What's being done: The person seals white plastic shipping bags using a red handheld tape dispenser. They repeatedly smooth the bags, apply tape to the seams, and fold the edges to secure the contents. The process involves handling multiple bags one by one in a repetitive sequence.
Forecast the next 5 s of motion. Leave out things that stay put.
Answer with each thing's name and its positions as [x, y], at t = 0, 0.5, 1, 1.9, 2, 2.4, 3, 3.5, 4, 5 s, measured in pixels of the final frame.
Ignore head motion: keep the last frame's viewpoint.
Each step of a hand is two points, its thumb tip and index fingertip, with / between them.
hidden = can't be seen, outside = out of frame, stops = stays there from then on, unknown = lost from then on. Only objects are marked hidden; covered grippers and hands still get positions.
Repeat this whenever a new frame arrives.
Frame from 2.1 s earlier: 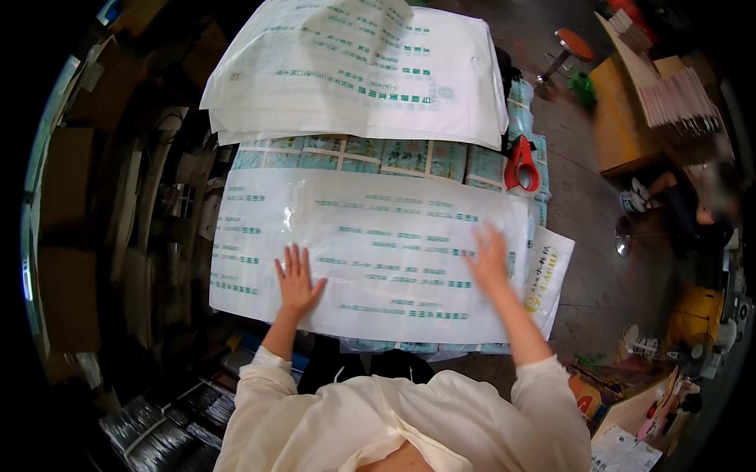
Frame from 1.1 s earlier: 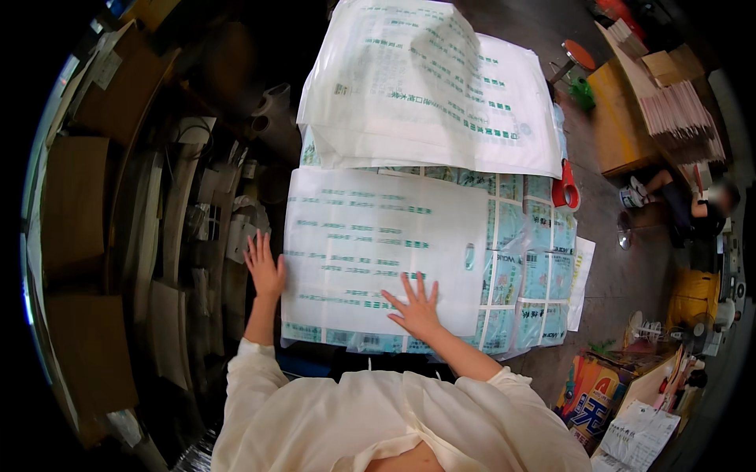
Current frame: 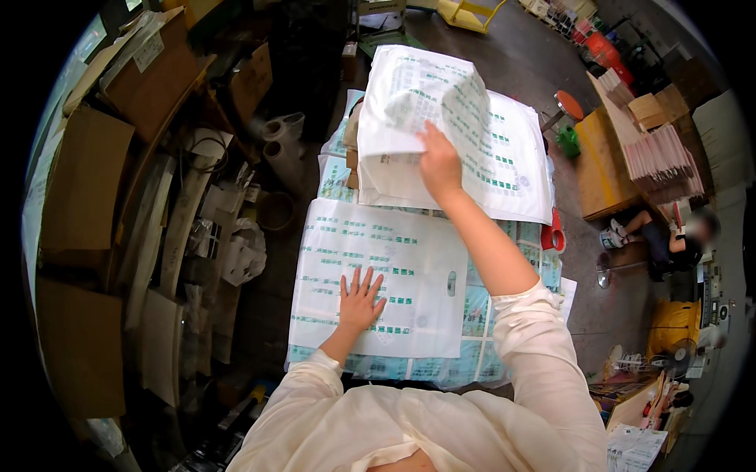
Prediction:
white plastic bag with green print: [443, 136] [598, 136] [536, 303] [489, 326] [481, 326] [470, 329] [494, 312] stops
left hand: [384, 300]/[381, 275] [382, 299]/[379, 275] [371, 307]/[374, 282] [442, 293]/[450, 273] [440, 292]/[449, 273] [437, 290]/[447, 272] [443, 287]/[448, 265] [439, 285]/[446, 264] [436, 281]/[446, 264] [440, 289]/[447, 263]
right hand: [426, 143]/[425, 125] [658, 146]/[664, 146] [513, 370]/[513, 356] [472, 374]/[481, 357] [514, 358]/[530, 350] [551, 331]/[545, 337] [583, 315]/[583, 317] [451, 352]/[457, 330] [422, 373]/[428, 348] [402, 374]/[419, 347]

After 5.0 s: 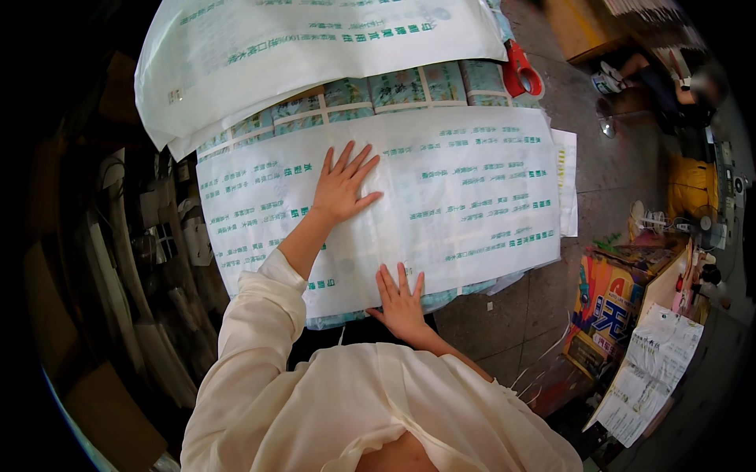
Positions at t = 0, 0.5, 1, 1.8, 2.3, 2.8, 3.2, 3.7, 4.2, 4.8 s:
red tape dispenser: [522, 73] [522, 73] [518, 66] [371, 281] [368, 280] [373, 279] [385, 188] [364, 151] [351, 151] [351, 148]
left hand: [379, 194]/[376, 157] [379, 201]/[373, 159] [379, 203]/[372, 162] [382, 200]/[378, 159] [366, 188]/[368, 153] [374, 227]/[387, 200] [376, 226]/[384, 202] [377, 227]/[388, 201] stops
right hand: [370, 312]/[379, 274] [515, 112]/[521, 108] [507, 81]/[516, 85] [389, 306]/[388, 291] [391, 298]/[391, 287] [393, 302]/[398, 288] [445, 178]/[418, 198] [411, 132]/[396, 140] [392, 131]/[380, 142] [377, 124]/[366, 134]

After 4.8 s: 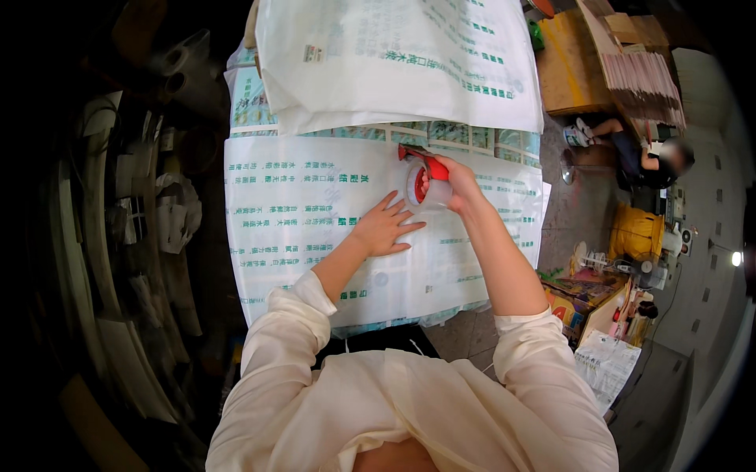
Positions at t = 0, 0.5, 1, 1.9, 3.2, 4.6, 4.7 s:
red tape dispenser: [425, 175] [419, 177] [420, 187] [415, 191] [413, 345] [445, 341] [444, 342]
left hand: [411, 244]/[428, 222] [387, 128]/[385, 124] [404, 141]/[398, 142] [398, 150]/[392, 149] [399, 147]/[391, 141] [403, 332]/[410, 305] [402, 330]/[408, 303]
right hand: [438, 156]/[424, 161] [429, 166]/[418, 176] [426, 193]/[412, 200] [422, 202]/[408, 203] [418, 357]/[409, 360] [462, 344]/[446, 350] [460, 345]/[445, 351]

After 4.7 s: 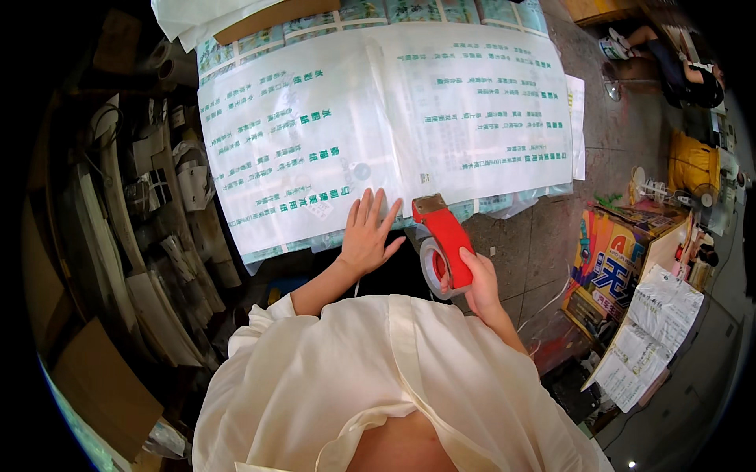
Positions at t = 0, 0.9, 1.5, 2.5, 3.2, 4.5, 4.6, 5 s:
red tape dispenser: [443, 244] [415, 251] [450, 235] [440, 240] [422, 249] [404, 250] [406, 260] [408, 268]
left hand: [400, 236]/[399, 201] [375, 94]/[373, 67] [365, 160]/[362, 154] [376, 165]/[391, 159] [362, 145]/[366, 123] [412, 175]/[382, 117] unknown
right hand: [464, 248]/[447, 258] [428, 255]/[416, 266] [476, 244]/[453, 250] [472, 249]/[448, 261] [446, 248]/[427, 262] [415, 257]/[403, 273] [418, 268]/[406, 283] [418, 272]/[408, 290]

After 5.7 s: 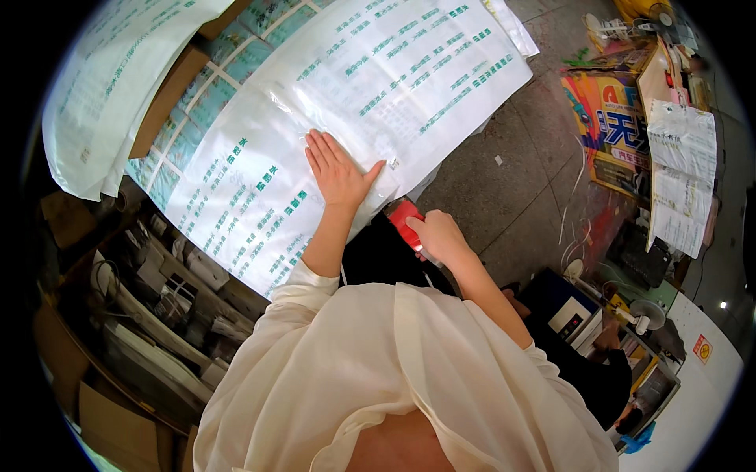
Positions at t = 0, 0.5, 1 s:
red tape dispenser: [408, 224] [502, 222] outside
left hand: [382, 161]/[324, 134] [379, 162]/[327, 134] [343, 192]/[338, 183]
right hand: [410, 221]/[418, 239] [497, 220]/[507, 229] outside

